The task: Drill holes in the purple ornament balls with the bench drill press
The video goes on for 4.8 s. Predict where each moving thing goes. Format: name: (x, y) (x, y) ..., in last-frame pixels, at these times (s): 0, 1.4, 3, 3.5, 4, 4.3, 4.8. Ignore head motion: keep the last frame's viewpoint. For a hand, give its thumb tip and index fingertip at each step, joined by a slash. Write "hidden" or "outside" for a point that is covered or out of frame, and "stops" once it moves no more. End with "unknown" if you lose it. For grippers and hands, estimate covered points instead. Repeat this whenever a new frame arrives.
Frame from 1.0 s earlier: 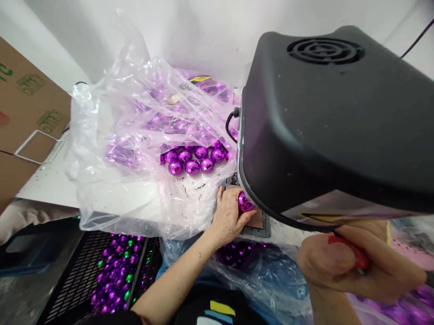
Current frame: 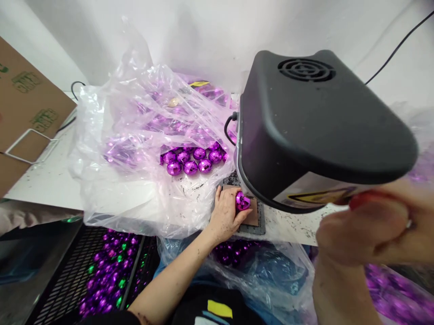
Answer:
purple ornament ball: (205, 166) (219, 194) (241, 201) stops
red drill press feed handle: (372, 200) (393, 131) hidden hidden (327, 239) (324, 238) (349, 198)
left hand: (248, 207)/(245, 193) (221, 192)/(222, 186) (251, 207)/(243, 194) (250, 208)/(243, 196) (251, 207)/(244, 194) stops
right hand: (347, 198)/(325, 188) (365, 116)/(344, 136) unknown

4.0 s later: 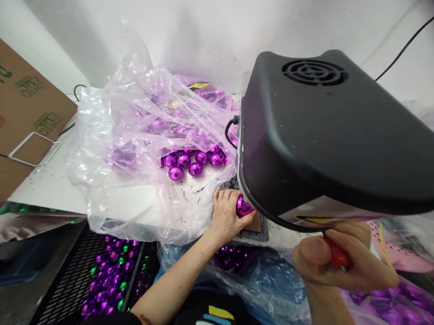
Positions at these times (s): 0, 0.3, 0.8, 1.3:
purple ornament ball: (244, 206) (245, 205) (245, 205) (245, 256)
red drill press feed handle: (336, 253) (332, 251) (361, 210) (406, 146)
left hand: (253, 211)/(245, 198) (253, 212)/(246, 198) (254, 212)/(246, 196) (246, 274)/(252, 243)

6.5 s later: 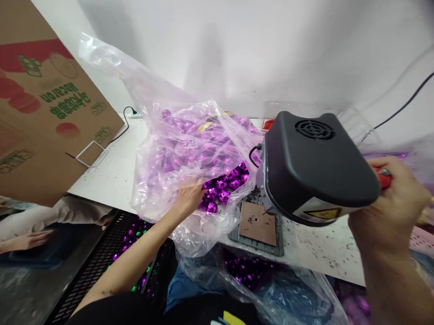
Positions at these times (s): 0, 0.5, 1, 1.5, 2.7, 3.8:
purple ornament ball: hidden (223, 207) (214, 221) (244, 217) (259, 217) (261, 217)
red drill press feed handle: hidden (383, 176) (386, 176) (387, 177) (384, 176) (354, 260)
left hand: (207, 190)/(205, 182) (229, 201)/(231, 199) (222, 225)/(221, 212) (244, 209)/(247, 216) (265, 226)/(261, 208) (267, 225)/(264, 209)

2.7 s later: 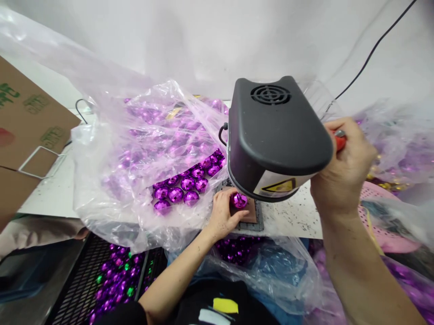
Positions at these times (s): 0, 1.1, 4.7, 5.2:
red drill press feed handle: (338, 141) (316, 227) hidden hidden
left hand: (245, 208)/(239, 192) (246, 207)/(242, 192) (176, 218)/(181, 191) (152, 179)/(146, 162)
right hand: (316, 125)/(309, 139) (290, 209)/(298, 209) unknown

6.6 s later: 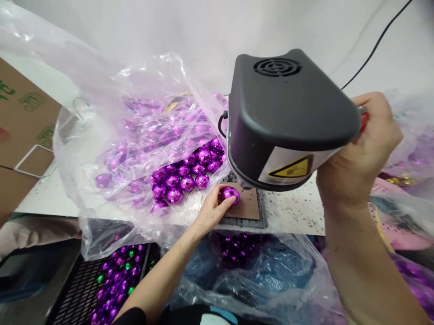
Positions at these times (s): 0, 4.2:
purple ornament ball: (201, 181) (218, 192)
right hand: (321, 104)/(325, 118) (337, 101)/(322, 117)

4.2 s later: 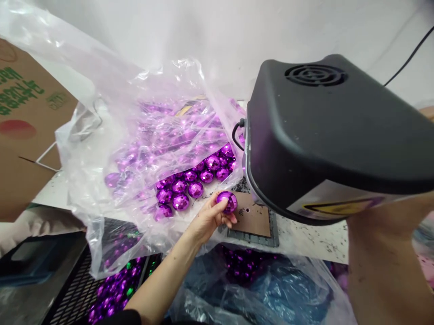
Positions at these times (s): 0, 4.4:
purple ornament ball: (196, 190) (217, 210)
left hand: (228, 200)/(229, 198) (219, 209)/(220, 196)

